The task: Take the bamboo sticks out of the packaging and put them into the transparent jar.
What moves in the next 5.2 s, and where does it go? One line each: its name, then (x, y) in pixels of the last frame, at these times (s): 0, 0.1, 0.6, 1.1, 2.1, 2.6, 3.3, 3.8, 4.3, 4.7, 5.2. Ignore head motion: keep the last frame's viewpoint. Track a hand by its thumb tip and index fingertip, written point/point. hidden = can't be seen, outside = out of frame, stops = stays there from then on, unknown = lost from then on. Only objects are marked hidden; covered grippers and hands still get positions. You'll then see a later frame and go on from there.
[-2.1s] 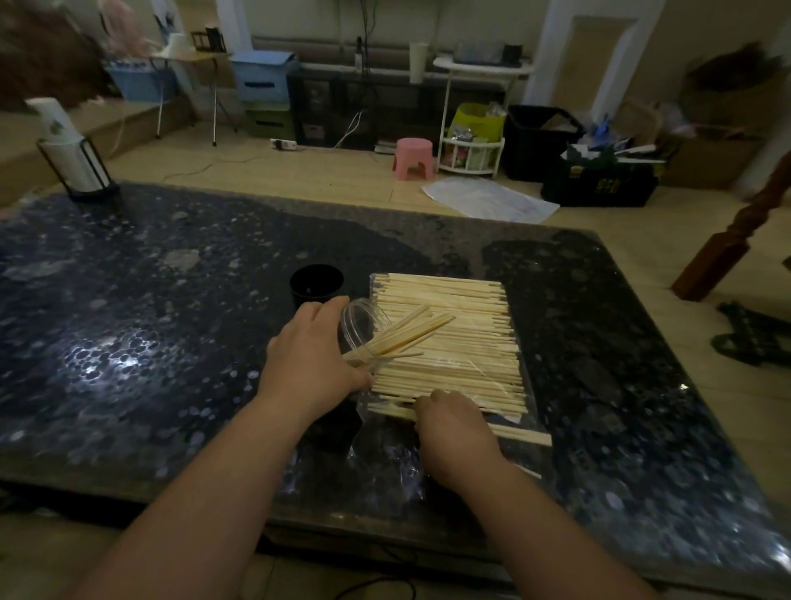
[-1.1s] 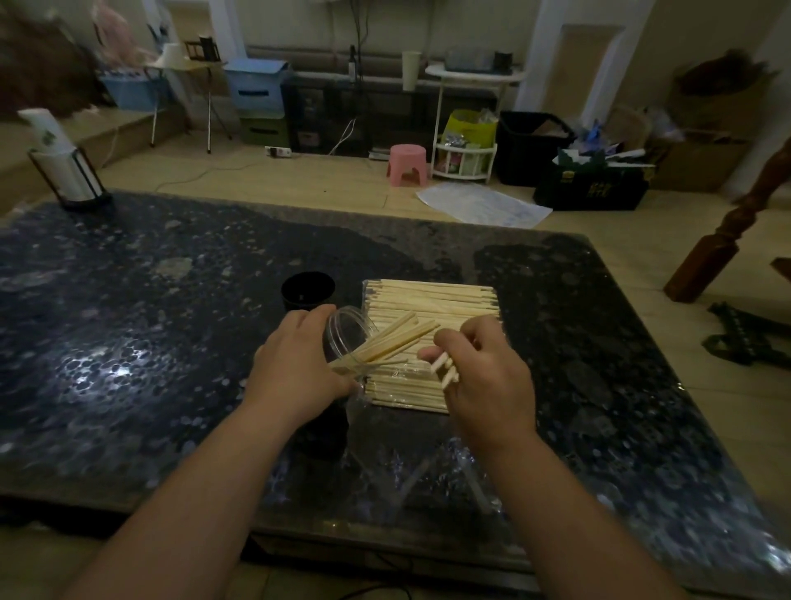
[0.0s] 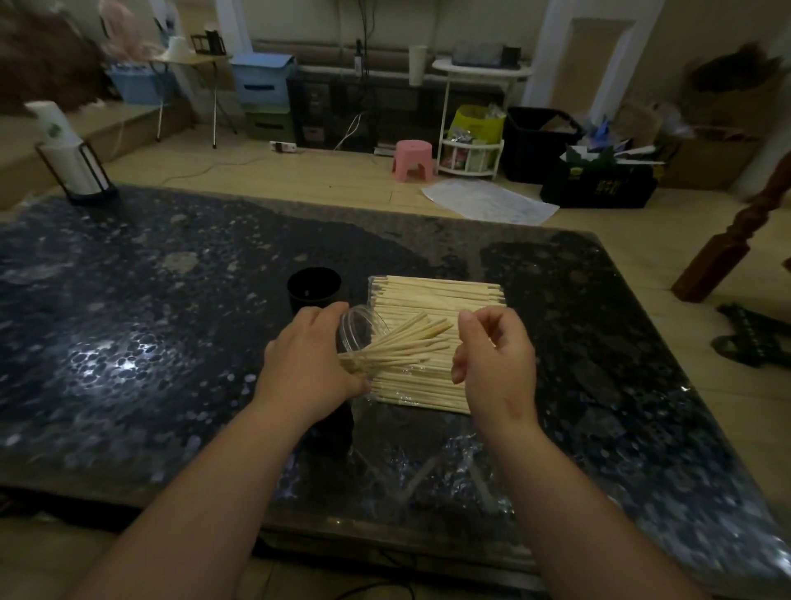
small bunch of bamboo sticks: hidden hidden hidden hidden (445, 412) (451, 420) (468, 428) (474, 389) (466, 344) (459, 343) hidden
right hand: (461, 309)/(464, 323) (473, 315)/(463, 331) (422, 384)/(421, 383) (413, 419)/(392, 400) (407, 409)/(404, 389) (412, 412)/(406, 400) (427, 410)/(420, 385) (418, 377)/(437, 381) (437, 330)/(445, 334) (464, 304)/(457, 332) (461, 313)/(452, 332)

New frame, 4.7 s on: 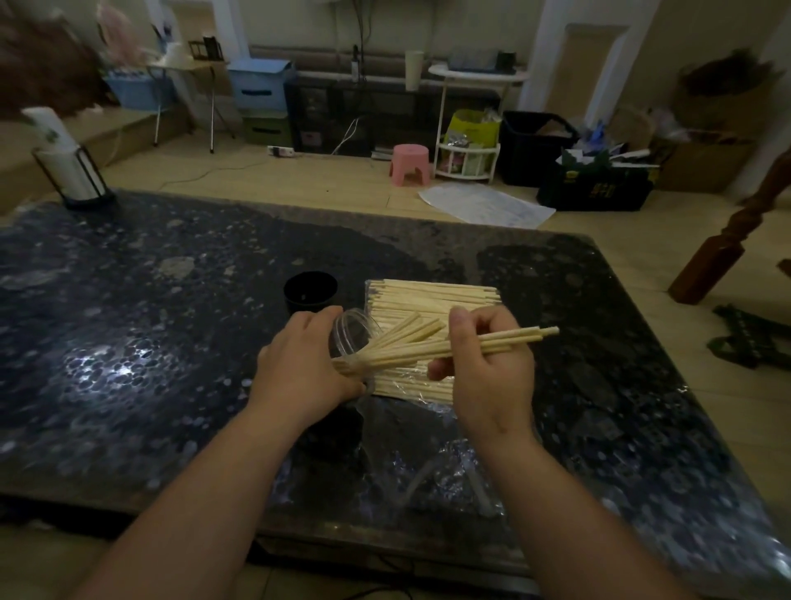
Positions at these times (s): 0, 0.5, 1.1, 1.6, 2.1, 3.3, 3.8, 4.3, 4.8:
small bunch of bamboo sticks: hidden hidden hidden hidden (447, 410) (452, 433) (468, 419) (469, 362) (454, 333)
right hand: (460, 307)/(453, 335) (457, 316)/(448, 335) (414, 393)/(409, 410) (400, 418)/(400, 397) (404, 413)/(401, 389) (406, 419)/(408, 404) (408, 401)/(412, 398) (436, 359)/(449, 362) (437, 321)/(432, 313)

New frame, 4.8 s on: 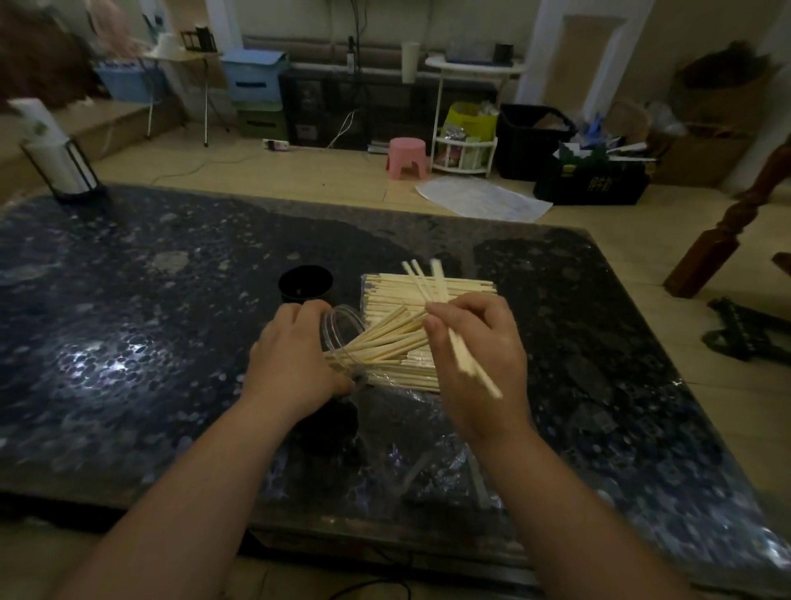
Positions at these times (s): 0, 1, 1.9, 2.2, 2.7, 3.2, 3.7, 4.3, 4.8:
small bunch of bamboo sticks: hidden hidden hidden hidden hidden hidden (440, 403) (440, 415) (447, 419)
left hand: (358, 385)/(330, 307) (359, 384)/(332, 308) (355, 372)/(315, 299) stops
right hand: (433, 315)/(428, 307) (433, 320)/(436, 329) (455, 333)/(435, 338) (417, 386)/(407, 384) (403, 415)/(394, 381) (411, 405)/(396, 394) (411, 402)/(395, 385) (407, 406)/(396, 386) (413, 410)/(413, 399)

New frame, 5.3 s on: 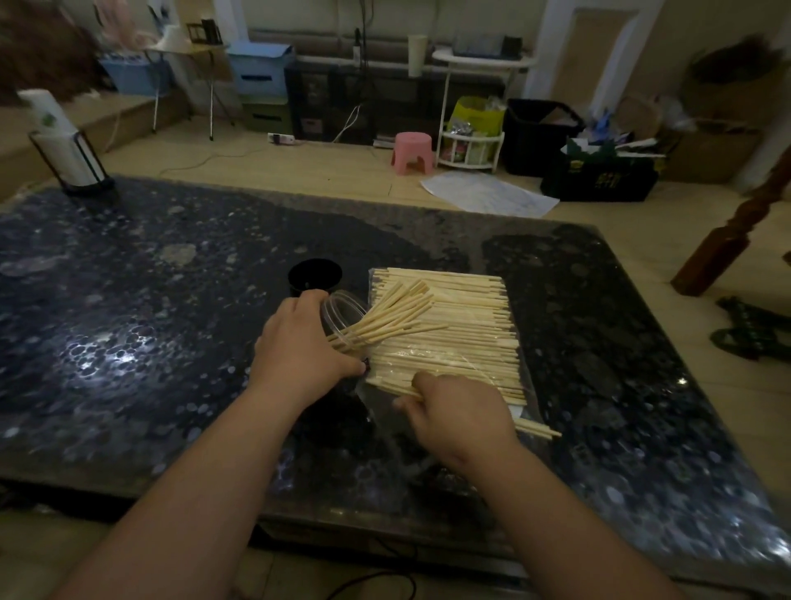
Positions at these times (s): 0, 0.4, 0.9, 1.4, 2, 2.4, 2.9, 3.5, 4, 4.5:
transparent plastic jar: (336, 323) (339, 328) (347, 335) (348, 336) (349, 335) (347, 335) (342, 327) stops
small bunch of bamboo sticks: (461, 408) (483, 370) (481, 334) (457, 334) (404, 342) (398, 334) hidden hidden hidden hidden
left hand: (367, 367)/(323, 291) (366, 373)/(329, 295) (368, 381)/(346, 307) (366, 384)/(348, 308) (368, 382)/(348, 306) (367, 382)/(344, 303) (367, 377)/(336, 300) (367, 372)/(333, 298) stops
right hand: (393, 390)/(415, 386) (440, 339)/(457, 369) (454, 313)/(454, 316) (446, 302)/(446, 320) (452, 301)/(467, 324) (442, 317)/(441, 316) (464, 324)/(455, 336) (410, 401)/(397, 385) (413, 395)/(398, 369) (403, 397)/(400, 382)

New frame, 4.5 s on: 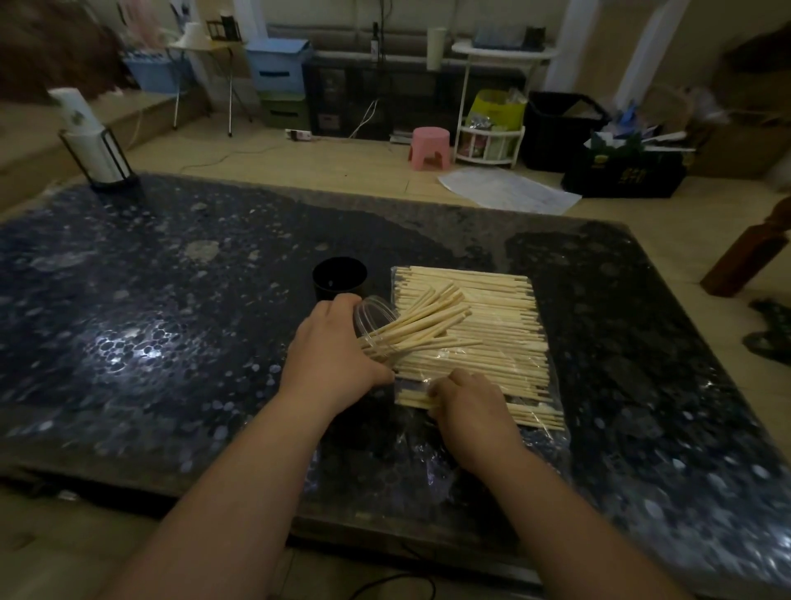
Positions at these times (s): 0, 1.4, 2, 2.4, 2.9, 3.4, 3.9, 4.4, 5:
small bunch of bamboo sticks: (480, 409) (502, 413) (519, 362) (529, 321) (496, 328) (436, 333) hidden hidden hidden
right hand: (429, 400)/(426, 384) (450, 387)/(440, 373) (472, 322)/(489, 348) (501, 296)/(494, 292) (491, 289)/(477, 313) (497, 295)/(487, 305) (519, 289)/(487, 293) (459, 378)/(454, 391) (442, 410)/(431, 377)

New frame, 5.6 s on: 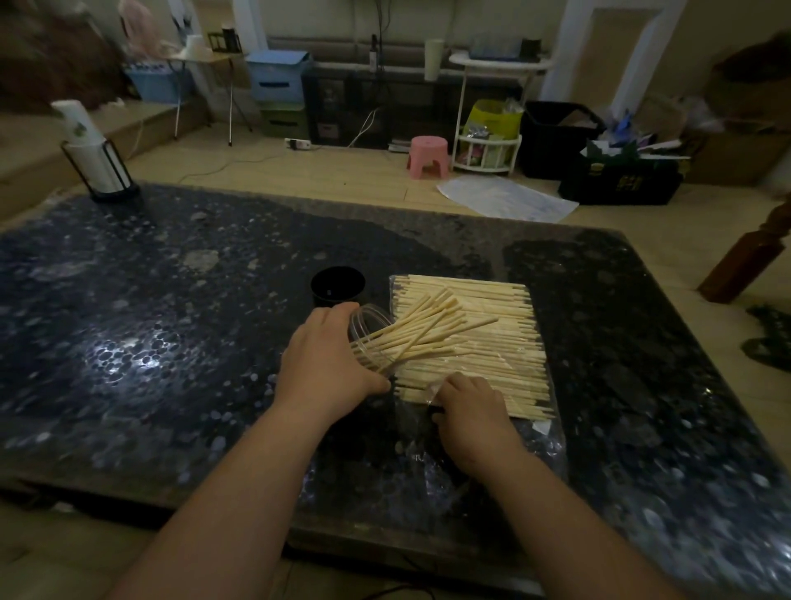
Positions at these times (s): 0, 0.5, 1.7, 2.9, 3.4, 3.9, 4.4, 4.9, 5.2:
transparent plastic jar: (363, 335) (364, 335) (368, 336) (362, 336) (370, 342) (372, 347) (375, 346) (376, 345) (367, 338)
small bunch of bamboo sticks: hidden (477, 408) (483, 436) (508, 373) (509, 334) (505, 332) (441, 343) (427, 341) hidden
left hand: (392, 381)/(355, 299) (393, 382)/(355, 297) (396, 382)/(359, 300) (394, 383)/(354, 302) (387, 395)/(367, 310) (390, 398)/(373, 315) (391, 399)/(377, 312) (394, 398)/(377, 313) (392, 389)/(367, 306)
right hand: (431, 405)/(429, 383) (432, 405)/(432, 390) (448, 418)/(449, 404) (454, 347)/(473, 368) (476, 311)/(486, 327) (498, 289)/(478, 320) (460, 310)/(467, 309) (480, 306)/(467, 285) (505, 310)/(478, 310)

